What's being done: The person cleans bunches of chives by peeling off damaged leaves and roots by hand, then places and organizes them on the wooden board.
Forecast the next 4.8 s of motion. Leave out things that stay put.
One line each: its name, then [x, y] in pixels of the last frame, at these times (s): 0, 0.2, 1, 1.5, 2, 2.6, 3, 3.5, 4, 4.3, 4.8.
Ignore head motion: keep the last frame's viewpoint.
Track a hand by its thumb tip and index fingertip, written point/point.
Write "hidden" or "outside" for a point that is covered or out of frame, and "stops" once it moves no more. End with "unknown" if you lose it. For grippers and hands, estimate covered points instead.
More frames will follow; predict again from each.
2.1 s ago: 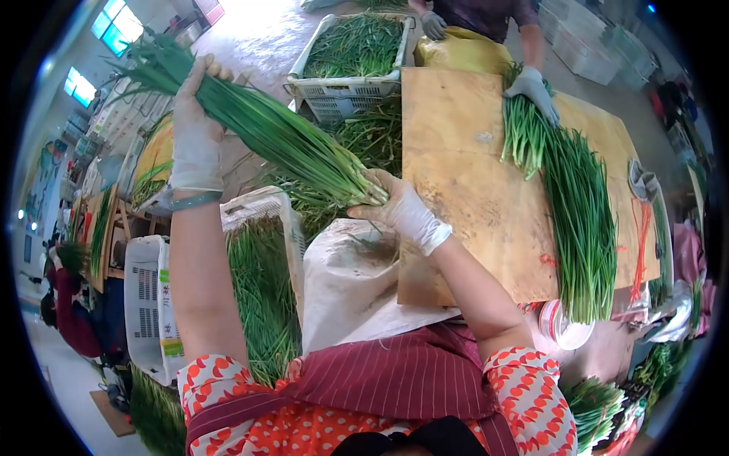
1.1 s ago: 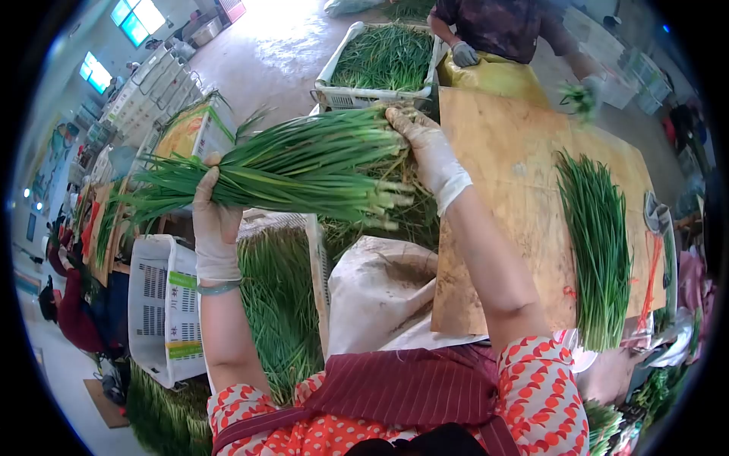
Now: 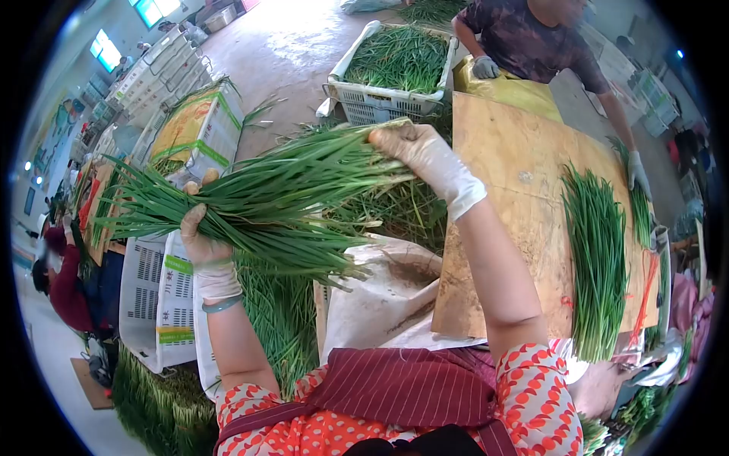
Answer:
bunch of green chives: [279, 199] [272, 200] [250, 220] [254, 220] [253, 232] [265, 224] [243, 209] [254, 217] [252, 222] [246, 221] [238, 230]
left hand: [201, 209]/[194, 186] [200, 219]/[189, 194] [180, 236]/[166, 219] [179, 234]/[161, 216] [176, 236]/[172, 219] [184, 208]/[194, 196] [171, 196]/[180, 189] [171, 206]/[174, 211] [169, 207]/[173, 209] [166, 205]/[170, 207] [170, 221]/[173, 202]
right hand: [370, 136]/[367, 140] [362, 147]/[359, 147] [406, 128]/[398, 117] [354, 152]/[345, 153] [422, 133]/[409, 133] [380, 102]/[372, 93] [373, 143]/[358, 135] [479, 122]/[455, 109] [386, 189]/[323, 158] [332, 197]/[322, 169] [366, 142]/[358, 151]

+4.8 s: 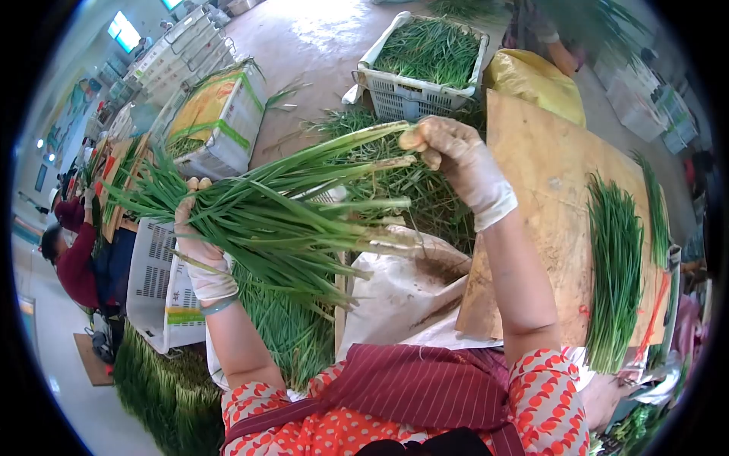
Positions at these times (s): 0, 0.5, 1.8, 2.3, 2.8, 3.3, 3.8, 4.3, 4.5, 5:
bunch of green chives: [271, 214] [279, 211] [286, 209] [283, 207] [298, 210] [296, 207] [301, 207] [298, 213] [291, 218] [297, 219]
left hand: [192, 201]/[196, 180] [198, 199]/[199, 179] [198, 212]/[195, 189] [198, 214]/[194, 193] [210, 210]/[209, 188] [214, 214]/[211, 192] [220, 213]/[220, 196] [208, 225]/[213, 202] [209, 226]/[211, 205] [214, 224]/[218, 201]
right hand: [421, 131]/[410, 139] [466, 139]/[459, 117] [421, 147]/[413, 136] [415, 165]/[401, 165] [410, 169]/[396, 170] [386, 154]/[381, 153] [390, 153]/[383, 157] [461, 136]/[449, 141] [488, 127]/[478, 120] [379, 169]/[372, 179]

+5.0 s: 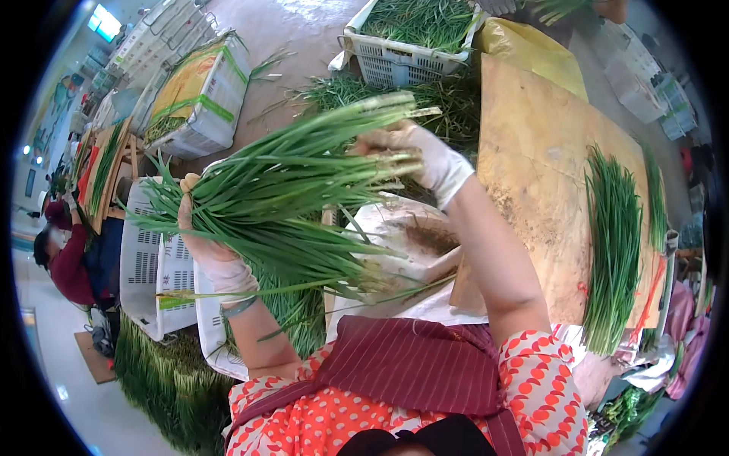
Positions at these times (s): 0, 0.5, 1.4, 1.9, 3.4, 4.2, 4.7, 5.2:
bunch of green chives: [276, 192] [268, 181] [276, 174] [275, 178] [275, 190] [276, 192] [272, 201] [278, 200]
left hand: [190, 204]/[193, 179] [193, 196]/[190, 173] [193, 190]/[193, 167] [187, 193]/[190, 167] [198, 204]/[203, 183] [193, 210]/[198, 187] [184, 222]/[182, 203] [192, 215]/[193, 194]
right hand: [365, 133]/[358, 143] [368, 142]/[357, 151] [360, 137]/[349, 116] [351, 153]/[344, 139] [419, 146]/[407, 154] [390, 160]/[384, 158] [474, 120]/[471, 117] [383, 142]/[375, 134]

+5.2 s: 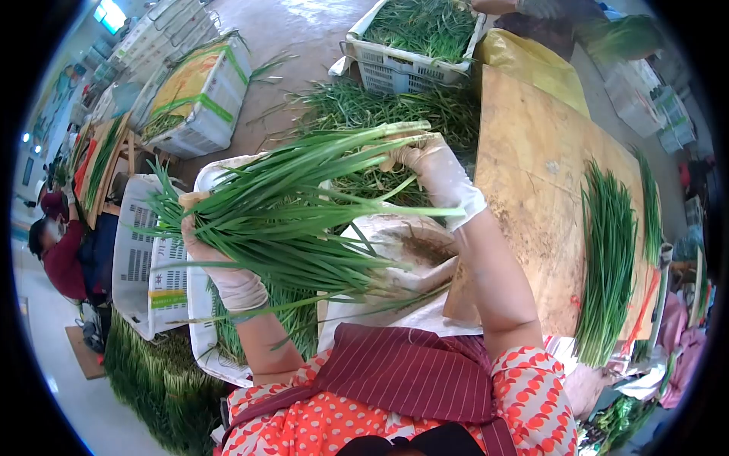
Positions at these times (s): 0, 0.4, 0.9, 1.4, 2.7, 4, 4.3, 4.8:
bunch of green chives: [276, 207] [277, 208] [278, 207] [269, 202] [264, 197] [269, 178] [278, 184] [267, 178]
left hand: [188, 218]/[190, 197] [189, 211]/[186, 195] [184, 212]/[186, 190] [179, 205]/[184, 184] [165, 211]/[166, 192] [183, 175]/[191, 153] [187, 178]/[193, 156] [187, 180]/[189, 163]
right hand: [383, 153]/[375, 144] [419, 142]/[403, 138] [434, 124]/[421, 124] [367, 190]/[358, 182] [363, 224]/[348, 231] [420, 215]/[392, 179] [422, 206]/[405, 205] [473, 168]/[473, 146]

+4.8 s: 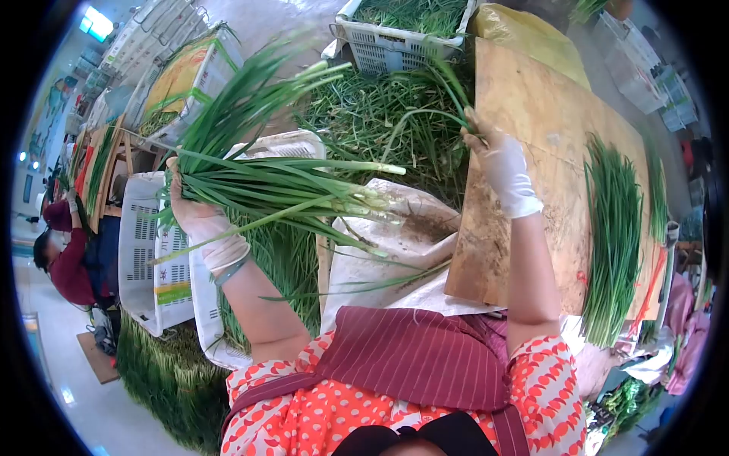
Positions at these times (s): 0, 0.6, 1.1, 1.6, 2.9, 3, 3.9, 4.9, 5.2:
bunch of green chives: [256, 162] [265, 147] [275, 152] [268, 140] [266, 148] stops
left hand: [177, 171]/[178, 155] [187, 166]/[186, 146] [198, 171]/[197, 152] [192, 168]/[194, 147] [186, 175]/[184, 155] [185, 177]/[183, 157] [183, 169]/[182, 154] [183, 180]/[183, 160] [181, 176]/[179, 156]
right hand: [467, 138]/[466, 116] [384, 139]/[371, 128] [464, 117]/[453, 105] [365, 169]/[360, 146] [382, 139]/[375, 124] [423, 122]/[414, 112] [370, 129]/[373, 112] [358, 139]/[358, 110] [368, 117]/[363, 114]

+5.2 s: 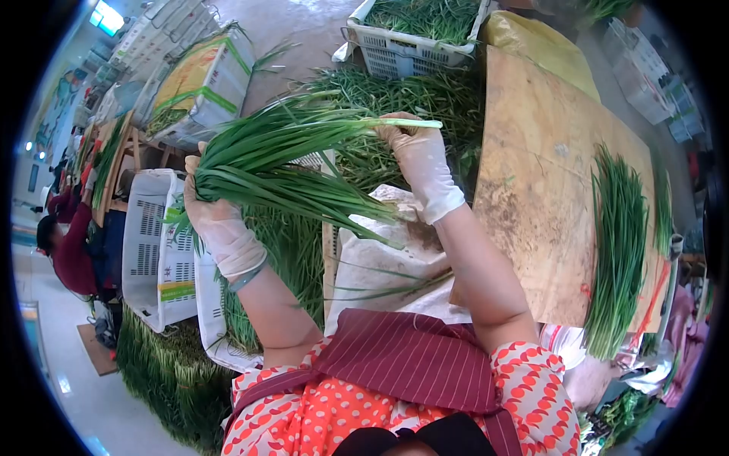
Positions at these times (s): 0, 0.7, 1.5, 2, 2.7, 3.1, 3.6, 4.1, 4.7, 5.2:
bunch of green chives: [273, 157] [284, 160] [272, 158] [278, 149] [300, 149] [300, 154] [299, 148] [297, 146] [283, 166] [282, 174]
left hand: [189, 176]/[189, 157] [197, 178]/[196, 159] [188, 176]/[186, 160] [185, 162]/[186, 143] [216, 154]/[220, 142] [218, 157]/[223, 147] [215, 160]/[219, 155] [206, 156]/[217, 142] [194, 157]/[203, 142] [196, 171]/[198, 157]
right hand: [380, 125]/[374, 122] [384, 126]/[365, 128] [367, 203]/[360, 198] [382, 169]/[373, 182] [468, 121]/[455, 129] [382, 130]/[382, 134] [383, 138]/[382, 133] [382, 116]/[378, 106] [413, 96]/[394, 104] [436, 129]/[440, 115]

